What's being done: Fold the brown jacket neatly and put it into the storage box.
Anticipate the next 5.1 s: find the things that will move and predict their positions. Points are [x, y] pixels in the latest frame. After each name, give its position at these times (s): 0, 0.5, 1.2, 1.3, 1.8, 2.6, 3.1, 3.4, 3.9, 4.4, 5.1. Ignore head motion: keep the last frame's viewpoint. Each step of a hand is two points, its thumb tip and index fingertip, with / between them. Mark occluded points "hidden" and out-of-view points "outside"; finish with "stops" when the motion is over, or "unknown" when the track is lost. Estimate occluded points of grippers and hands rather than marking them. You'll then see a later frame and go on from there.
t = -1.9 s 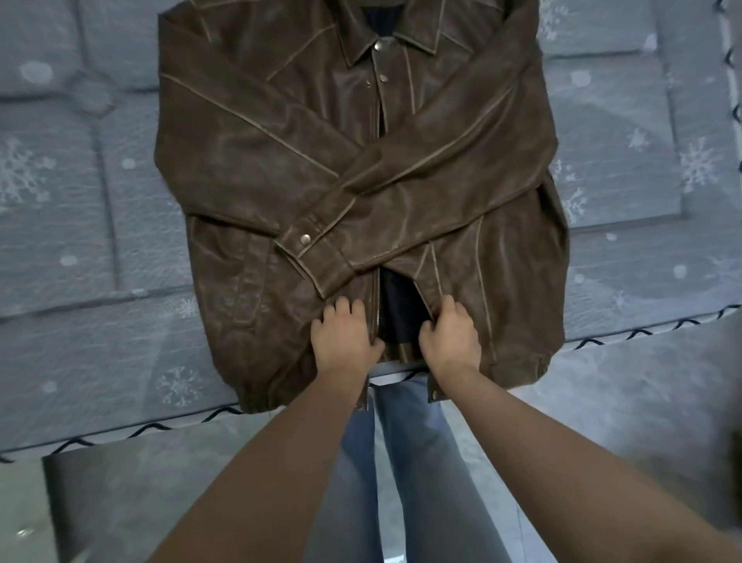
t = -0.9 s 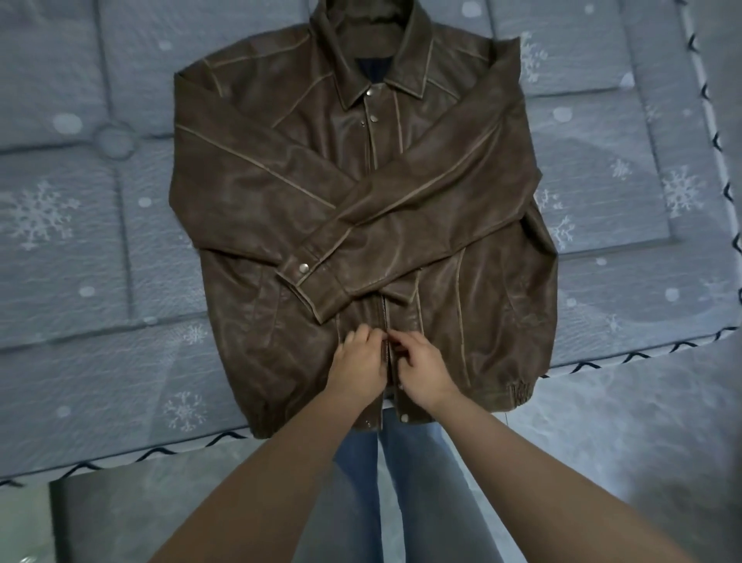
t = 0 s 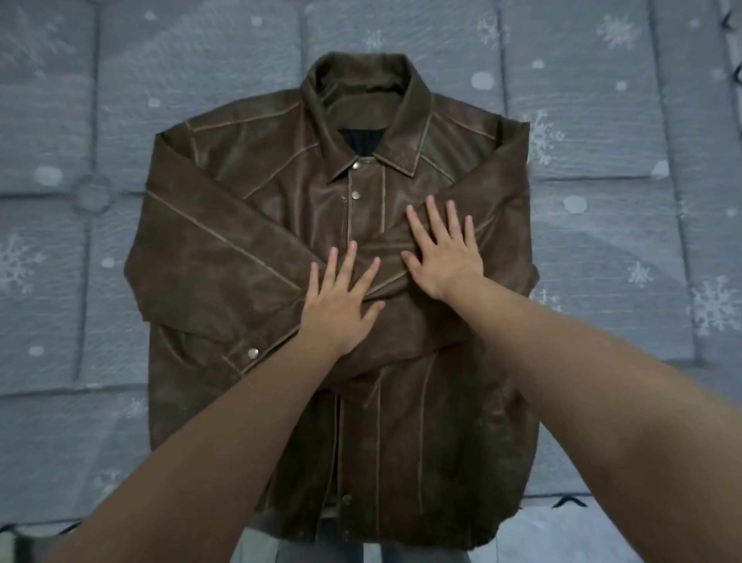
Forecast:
brown leather jacket: [342, 296] [347, 283] [354, 270] [354, 272] [339, 213] [327, 258] [324, 310] [326, 338] [332, 356] [335, 347] [329, 342]
left hand: [383, 300]/[375, 256] [378, 242]/[378, 234] [309, 115]/[286, 76] [310, 106]/[293, 80] [258, 5]/outside [260, 121]/[256, 97] [268, 338]/[284, 295] [276, 440]/[300, 400] [312, 465]/[303, 429] [261, 242]/[246, 239] [294, 282]/[286, 243]
right hand: [405, 249]/[413, 206] [468, 205]/[498, 173] [413, 128]/[449, 73] [414, 123]/[437, 89] [408, 22]/[421, 4] [424, 139]/[417, 112] [449, 319]/[414, 271] [463, 400]/[418, 359] [423, 424]/[404, 373] [380, 231]/[400, 226] [404, 269]/[424, 237]

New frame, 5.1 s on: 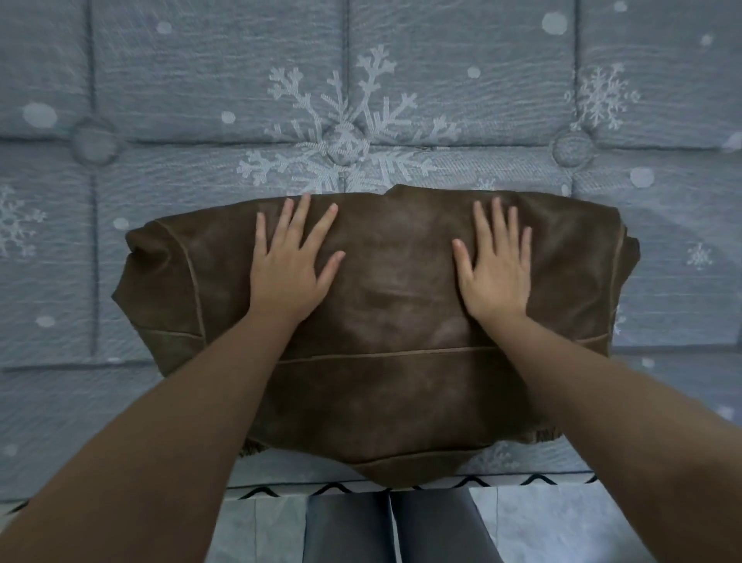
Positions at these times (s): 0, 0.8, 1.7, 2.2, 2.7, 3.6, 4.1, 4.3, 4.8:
brown leather jacket: [377, 319] [371, 327] [396, 321] [377, 333] [390, 325] [349, 380] [247, 368] [247, 361] [278, 338]
left hand: [338, 253]/[329, 208] [405, 301]/[424, 283] [603, 379]/[537, 319] [606, 369]/[536, 327] [537, 400]/[527, 358] [403, 437]/[392, 431] [174, 423]/[145, 418] [148, 400]/[65, 395] [226, 345]/[182, 328]
right hand: [459, 242]/[481, 207] [503, 279]/[514, 231] [585, 249]/[574, 198] [558, 262]/[566, 185] [570, 266]/[572, 221] [408, 227]/[408, 205] [93, 226]/[126, 213] [179, 274]/[144, 216] [205, 286]/[185, 245]

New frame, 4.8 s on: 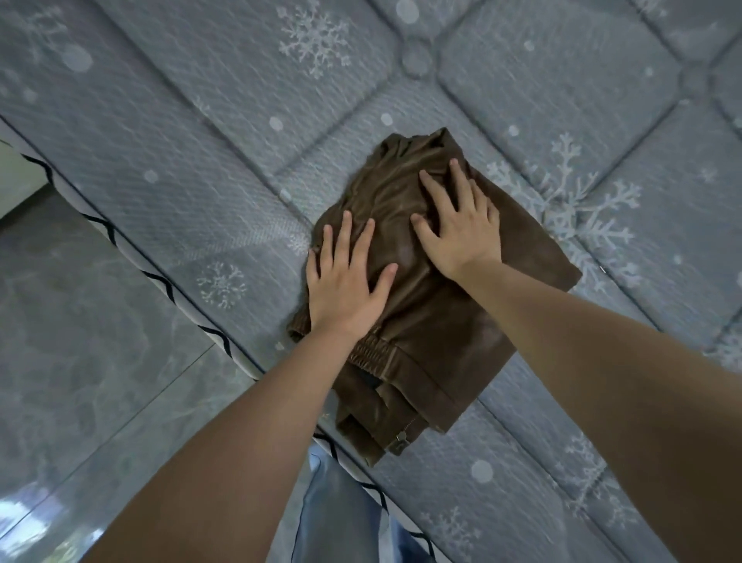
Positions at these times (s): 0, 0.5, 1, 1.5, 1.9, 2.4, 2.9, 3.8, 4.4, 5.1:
brown leather jacket: [423, 296] [420, 286] [425, 289] [477, 313] outside outside hidden hidden hidden hidden
left hand: [391, 264]/[369, 223] [370, 260]/[337, 259] [364, 299]/[351, 281] [412, 328]/[388, 268] outside outside unknown
right hand: [418, 213]/[428, 176] [419, 183]/[450, 162] [429, 200]/[440, 179] [611, 280]/[579, 199] outside unknown

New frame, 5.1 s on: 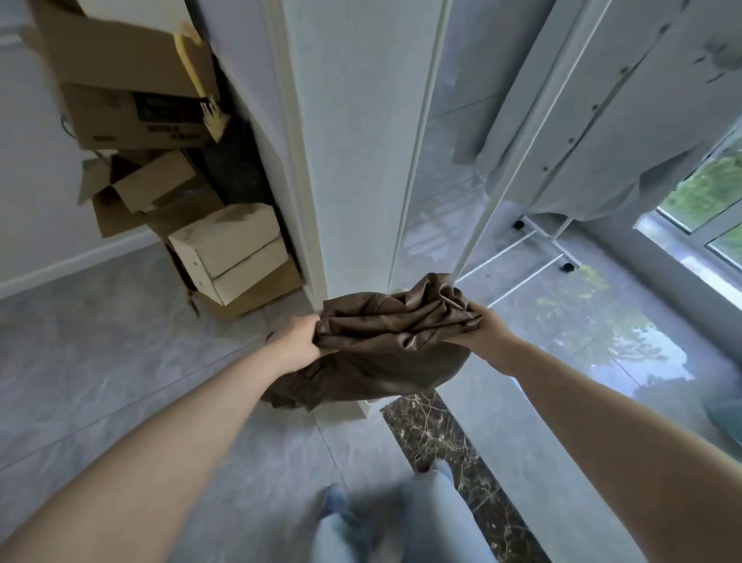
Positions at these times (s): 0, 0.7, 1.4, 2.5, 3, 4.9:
brown leather jacket: [383, 345] [407, 288] [397, 319] [392, 343] [385, 351] [377, 353]
left hand: [345, 348]/[333, 336] [370, 316]/[363, 307] [368, 340]/[364, 334] [372, 338]/[369, 335] [368, 342]/[364, 341] [375, 383]/[376, 370]
right hand: [439, 342]/[442, 313] [439, 279]/[433, 273] [425, 319]/[422, 309] [417, 325]/[421, 319] [401, 331]/[412, 319] [393, 361]/[401, 373]

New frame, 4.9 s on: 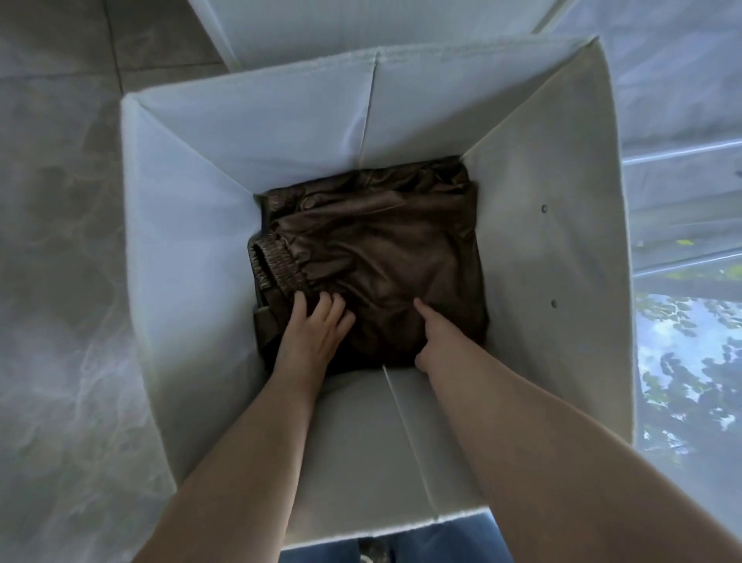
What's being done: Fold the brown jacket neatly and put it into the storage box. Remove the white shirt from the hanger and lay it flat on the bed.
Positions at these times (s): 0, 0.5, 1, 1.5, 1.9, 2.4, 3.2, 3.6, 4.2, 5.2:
brown leather jacket: [371, 261] [380, 274] [367, 272] [402, 295] stops
left hand: [331, 332]/[348, 300] [370, 352]/[352, 311] [340, 345]/[304, 260] [319, 336]/[292, 306] [249, 426]/[298, 464] unknown
right hand: [401, 292]/[408, 316] [445, 328]/[487, 365] [396, 283]/[415, 184] [410, 324]/[432, 265] [464, 457]/[450, 419] unknown

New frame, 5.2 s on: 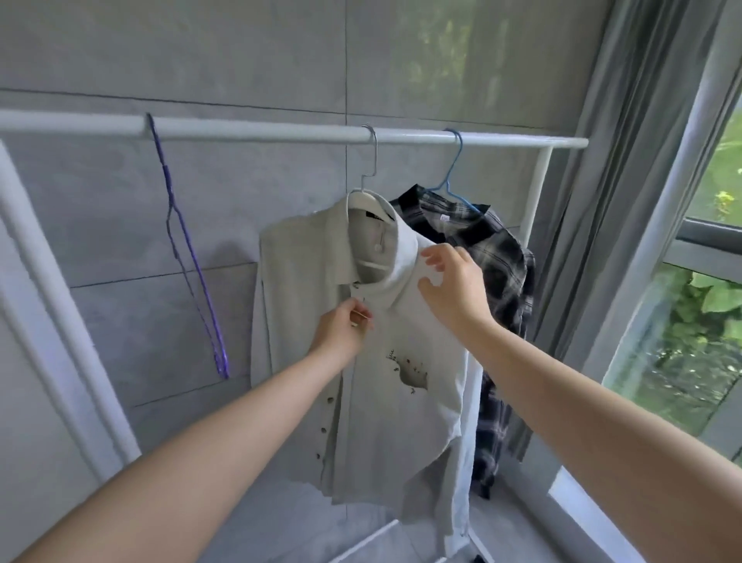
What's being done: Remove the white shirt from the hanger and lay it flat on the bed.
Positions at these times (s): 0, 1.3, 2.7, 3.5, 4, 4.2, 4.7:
white button-up shirt: [365, 366] [365, 359] [401, 518] [388, 518] [395, 518] [397, 518] [388, 515]
white hanger with metal hook: [366, 201] [362, 184] [416, 303] [367, 335] [374, 346] [378, 347] [383, 344]
left hand: [359, 324]/[370, 322] [303, 378]/[320, 366] [444, 482]/[455, 480] [451, 555]/[437, 506] [463, 519]/[453, 496] [453, 511]/[449, 489] [425, 488]/[427, 468]
right hand: [427, 282]/[422, 256] [409, 230]/[421, 253] [533, 352]/[518, 373] [484, 366]/[474, 385] [490, 373]/[480, 390] [493, 374]/[486, 391] [504, 378]/[488, 391]

